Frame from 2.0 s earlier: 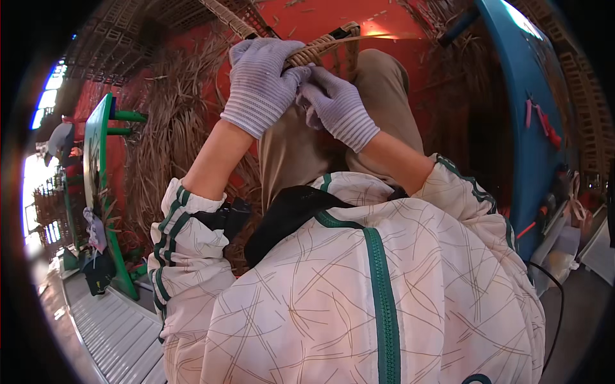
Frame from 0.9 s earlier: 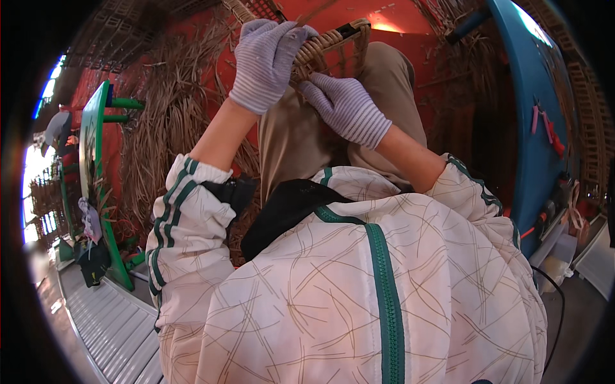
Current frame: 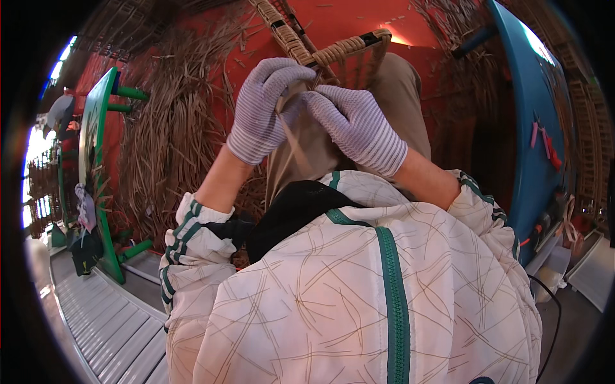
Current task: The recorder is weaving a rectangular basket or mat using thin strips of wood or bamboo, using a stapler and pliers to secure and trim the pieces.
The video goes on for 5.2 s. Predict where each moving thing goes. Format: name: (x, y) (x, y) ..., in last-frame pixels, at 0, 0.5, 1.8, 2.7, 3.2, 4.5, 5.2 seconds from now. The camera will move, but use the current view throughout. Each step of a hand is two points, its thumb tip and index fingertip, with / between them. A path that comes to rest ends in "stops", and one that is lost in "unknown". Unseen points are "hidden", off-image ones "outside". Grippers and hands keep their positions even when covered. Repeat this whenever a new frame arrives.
woven basket frame: (322, 58) (314, 62) (334, 43) (328, 35) (321, 31) (338, 36) (319, 30)
tan weaving strip: (291, 134) (297, 115) (311, 16) (261, 32) (230, 36) (278, 18) (281, 32)
gray pneumatic stapler: (555, 206) (555, 206) (555, 206) (555, 206) (555, 206) (588, 199) (399, 94)
left hand: (302, 89)/(312, 73) (304, 74)/(304, 60) (310, 23)/(314, 18) (309, 20)/(314, 21) (270, 19)/(277, 17) (316, 12)/(318, 13) (309, 12)/(307, 13)
right hand: (309, 100)/(308, 106) (333, 57)/(339, 31) (336, 40)/(345, 16) (334, 33)/(347, 9) (528, 90)/(536, 90) (572, 202)/(570, 200) (424, 118)/(412, 64)

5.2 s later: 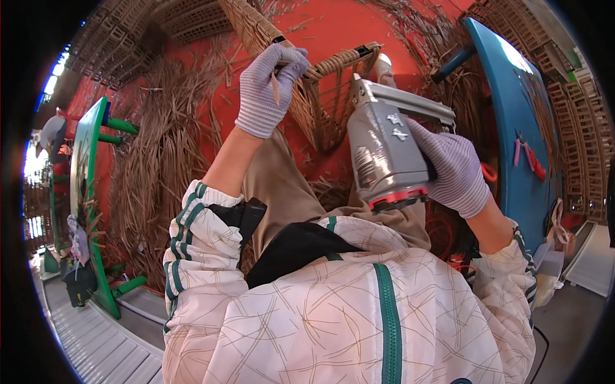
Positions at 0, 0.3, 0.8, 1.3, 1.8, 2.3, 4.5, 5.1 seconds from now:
woven basket frame: (312, 82) (311, 82) (312, 82) (312, 84) (311, 89) (306, 82) (301, 83) (292, 83)
tan weaving strip: (275, 84) (273, 87) (264, 102) (289, 67) (291, 45) (275, 45) (226, 76) (226, 145)
gray pneumatic stapler: (389, 144) (366, 144) (378, 142) (389, 153) (388, 160) (352, 155) hidden hidden
left hand: (302, 62)/(300, 63) (302, 61)/(299, 62) (298, 65)/(298, 65) (299, 62)/(299, 62) (292, 61)/(292, 60) (290, 63)/(291, 66) (275, 75)/(275, 73) (280, 103)/(275, 99)
right hand: (413, 167)/(403, 119) (397, 162)/(377, 114) (401, 159)/(387, 114) (414, 165)/(402, 122) (413, 170)/(403, 127) (379, 166)/(364, 125) (486, 105)/(489, 87) (316, 96)/(304, 69)

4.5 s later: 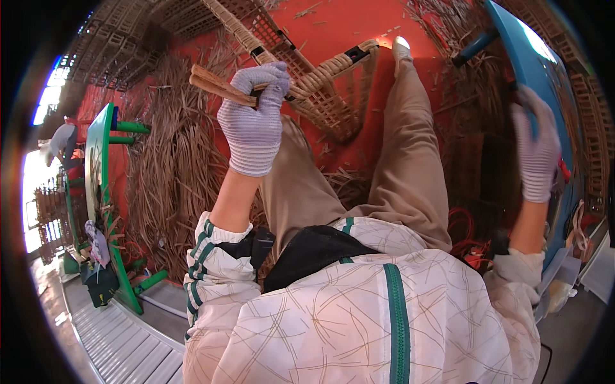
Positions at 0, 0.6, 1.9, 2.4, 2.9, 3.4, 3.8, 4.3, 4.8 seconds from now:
tan weaving strip: (223, 87) (231, 167) (233, 148) (223, 144) (219, 133) (219, 131) (214, 131) (218, 139) (271, 127)
left hand: (279, 80)/(279, 78) (287, 113)/(280, 110) (306, 102)/(297, 98) (297, 95)/(291, 93) (297, 95)/(289, 93) (301, 92)/(293, 90) (291, 91)/(286, 91) (284, 86)/(280, 82) (308, 91)/(306, 79)
right hand: (519, 109)/(523, 89) (328, 102)/(310, 73) (352, 85)/(336, 71) (347, 88)/(336, 71) (354, 84)/(336, 69) (356, 80)/(340, 68) (343, 91)/(328, 74) (324, 99)/(323, 74) (333, 93)/(332, 63)

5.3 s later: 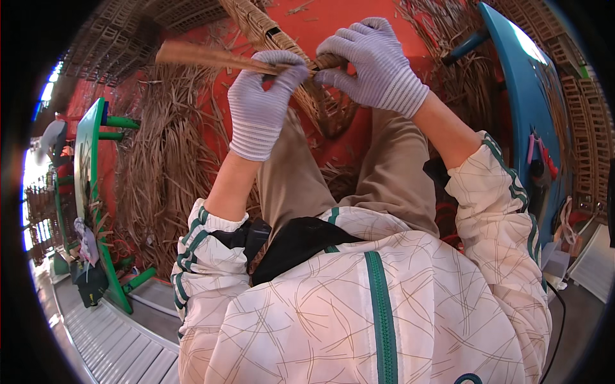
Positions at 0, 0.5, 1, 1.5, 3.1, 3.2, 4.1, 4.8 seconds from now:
woven basket frame: (312, 82) (325, 77) (330, 74) (302, 50) (319, 59) (324, 60) (328, 79) (312, 73)
tan weaving strip: (219, 59) (257, 59) (253, 62) (202, 58) (201, 48) (206, 46) (250, 28) (243, 41)
gray pneumatic stapler: (540, 173) (540, 173) (540, 173) (541, 179) (541, 190) (542, 191) (466, 135) (375, 140)
left hand: (302, 70)/(298, 63) (307, 59)/(306, 56) (297, 58)/(297, 57) (251, 57)/(250, 55) (265, 63)/(258, 64) (267, 63)/(260, 64) (302, 62)/(298, 59) (296, 61)/(293, 58)
right hand: (321, 75)/(324, 54) (445, 26)/(444, 13) (547, 164)/(550, 161) (531, 176)/(537, 178) (526, 192)/(540, 198) (525, 192)/(538, 200) (456, 159)/(466, 118) (384, 160)/(382, 118)

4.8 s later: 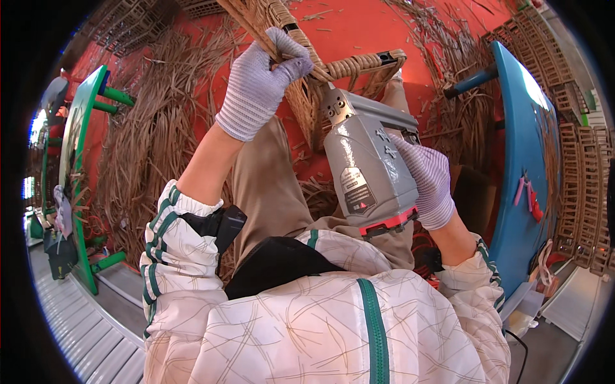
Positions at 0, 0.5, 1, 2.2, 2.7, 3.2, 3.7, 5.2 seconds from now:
woven basket frame: (317, 77) (315, 75) (319, 75) (320, 77) (325, 82) (325, 77) (309, 60) (325, 54)
tan weaving strip: (255, 29) (249, 29) (266, 31) (263, 24) (242, 30) (234, 21) (202, 49) hidden
gray pneumatic stapler: (370, 158) (367, 157) (370, 159) (374, 155) (539, 200) (521, 263) (524, 257) (524, 257)
pink-handled snips: (523, 189) (523, 189) (523, 189) (523, 189) (523, 189) (523, 189) (516, 178) (431, 74)
left hand: (303, 61)/(301, 57) (300, 60)/(297, 58) (304, 59)/(303, 56) (307, 52)/(306, 49) (299, 56)/(296, 55) (286, 61)/(289, 43) (221, 46)/(231, 48) (299, 45)/(285, 21)
right hand: (375, 180)/(381, 136) (372, 175)/(380, 132) (373, 179)/(382, 132) (387, 167)/(381, 139) (512, 210)/(527, 200) (507, 264)/(521, 267) (509, 171)/(510, 180) (404, 92)/(412, 60)

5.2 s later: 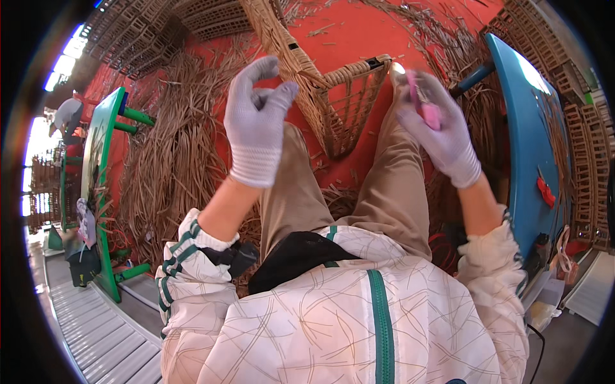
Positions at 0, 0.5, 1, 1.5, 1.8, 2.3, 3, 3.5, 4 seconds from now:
woven basket frame: (322, 91) (326, 94) (321, 91) (321, 91) (321, 91) (320, 86) (270, 58) (282, 71) (273, 82)
pink-handled snips: (423, 101) (358, 81) (352, 78) (354, 79) (478, 80) (512, 138) (531, 195) stops
tan weaving strip: hidden hidden hidden hidden hidden hidden hidden (300, 16) (284, 44)
left hand: (296, 86)/(279, 62) (314, 99)/(312, 90) (317, 116)/(321, 108) (316, 117)/(317, 109) (273, 127)/(272, 108) (300, 87)/(295, 67) (325, 111)/(309, 93) (336, 105)/(324, 85) (326, 110)/(323, 93)
right hand: (402, 116)/(405, 82) (367, 89)/(364, 52) (360, 90)/(345, 47) (371, 87)/(356, 55) (471, 83)/(487, 68) (535, 162)/(555, 164) (287, 72)/(294, 66) (303, 49)/(302, 59) (291, 72)/(290, 81)

